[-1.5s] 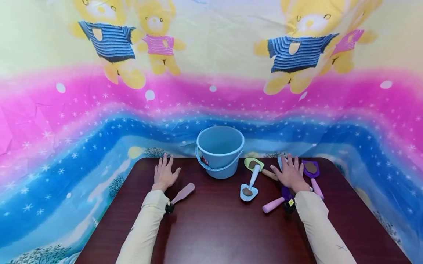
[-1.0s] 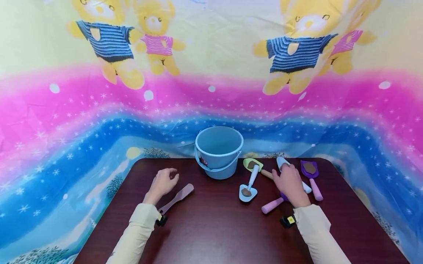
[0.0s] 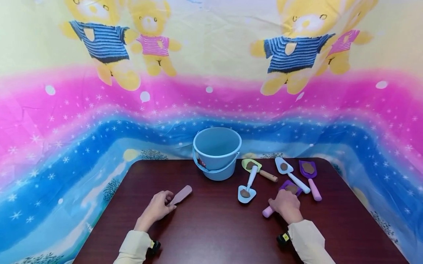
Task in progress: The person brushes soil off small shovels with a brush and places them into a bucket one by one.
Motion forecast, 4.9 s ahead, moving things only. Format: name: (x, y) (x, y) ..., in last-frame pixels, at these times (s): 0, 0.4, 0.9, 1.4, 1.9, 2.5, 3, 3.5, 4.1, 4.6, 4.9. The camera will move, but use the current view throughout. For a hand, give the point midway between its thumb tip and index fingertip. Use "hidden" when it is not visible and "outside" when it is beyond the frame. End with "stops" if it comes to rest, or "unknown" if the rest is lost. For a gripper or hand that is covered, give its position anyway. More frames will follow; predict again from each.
pink brush: (178, 197) (179, 197) (180, 196) (184, 196) (192, 192) (207, 180) (219, 173) (226, 173) (234, 177) stops
purple shovel with pink handle: (282, 199) (284, 195) (285, 196) (283, 199) (282, 197) (264, 187) (253, 184) (244, 185) stops
left hand: (176, 202) (175, 204) (175, 204) (179, 202) (188, 199) (204, 190) (218, 183) (225, 182) (232, 186) stops
right hand: (279, 202) (282, 207) (285, 209) (287, 214) (288, 212) (277, 202) (264, 196) (252, 193) stops

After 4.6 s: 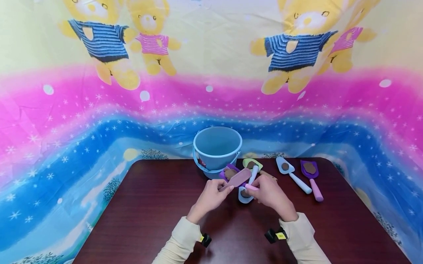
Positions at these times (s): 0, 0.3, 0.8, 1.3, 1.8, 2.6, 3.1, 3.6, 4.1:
pink brush: (236, 181) (233, 180) (226, 179) (222, 178) (219, 177) (233, 180) (237, 184) (235, 184) (226, 181)
left hand: (234, 190) (231, 189) (225, 188) (221, 188) (218, 187) (232, 192) (234, 195) (232, 195) (224, 192)

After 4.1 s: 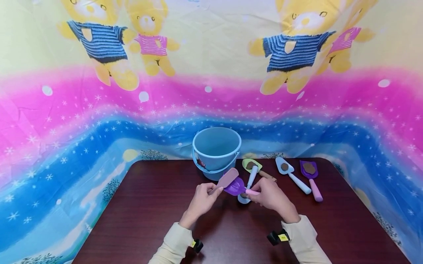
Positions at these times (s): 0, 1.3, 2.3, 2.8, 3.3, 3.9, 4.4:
pink brush: (225, 181) (215, 179) (213, 178) (221, 176) (231, 178) (233, 179) (228, 179)
left hand: (223, 192) (214, 190) (213, 189) (219, 188) (228, 191) (230, 193) (226, 193)

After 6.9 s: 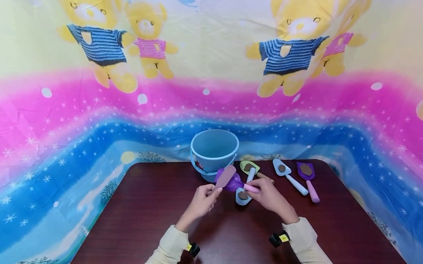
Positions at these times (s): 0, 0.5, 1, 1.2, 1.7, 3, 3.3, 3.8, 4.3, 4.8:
pink brush: (223, 180) (219, 179) (215, 178) (215, 178) (214, 178) (211, 182) stops
purple shovel with pink handle: (239, 185) (242, 185) (243, 186) (244, 186) (246, 181) (227, 138) (221, 142) (221, 148) (222, 153) (223, 154)
left hand: (223, 194) (218, 193) (215, 192) (214, 192) (213, 192) (211, 195) stops
right hand: (247, 192) (249, 192) (252, 192) (253, 193) (253, 189) (236, 142) (228, 142) (227, 146) (225, 153) (225, 152)

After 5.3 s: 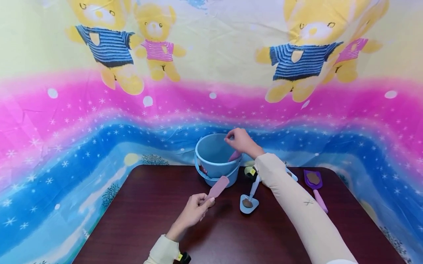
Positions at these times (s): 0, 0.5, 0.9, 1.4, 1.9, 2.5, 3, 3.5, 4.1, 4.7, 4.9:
pink brush: (216, 190) (214, 193) (215, 194) (215, 195) (215, 195) (214, 195) (215, 194) (217, 194) (225, 196) (232, 199) (233, 199)
light blue shovel: (251, 197) (251, 197) (251, 197) (252, 197) (250, 197) (245, 195) (245, 197) (245, 200) (241, 201) stops
left hand: (216, 203) (214, 205) (215, 206) (214, 208) (214, 208) (215, 206) (215, 206) (215, 207) (223, 210) (229, 212) (230, 212)
right hand: (227, 140) (263, 135) (257, 170) (255, 188) (258, 191) (257, 197) (257, 200) (255, 204) (250, 206) stops

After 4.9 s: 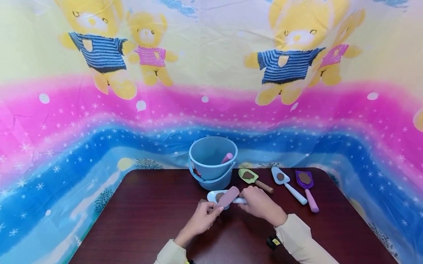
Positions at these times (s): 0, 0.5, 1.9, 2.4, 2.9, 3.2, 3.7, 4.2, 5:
pink brush: (226, 200) (223, 199) (220, 199) (213, 196) (209, 195) (218, 196) (226, 197) (227, 197) (220, 195)
left hand: (223, 212) (222, 211) (218, 211) (212, 206) (209, 206) (217, 207) (225, 209) (226, 211) (219, 208)
right hand: (242, 206) (243, 206) (245, 206) (249, 206) (250, 205) (249, 205) (247, 205) (246, 204) (250, 204)

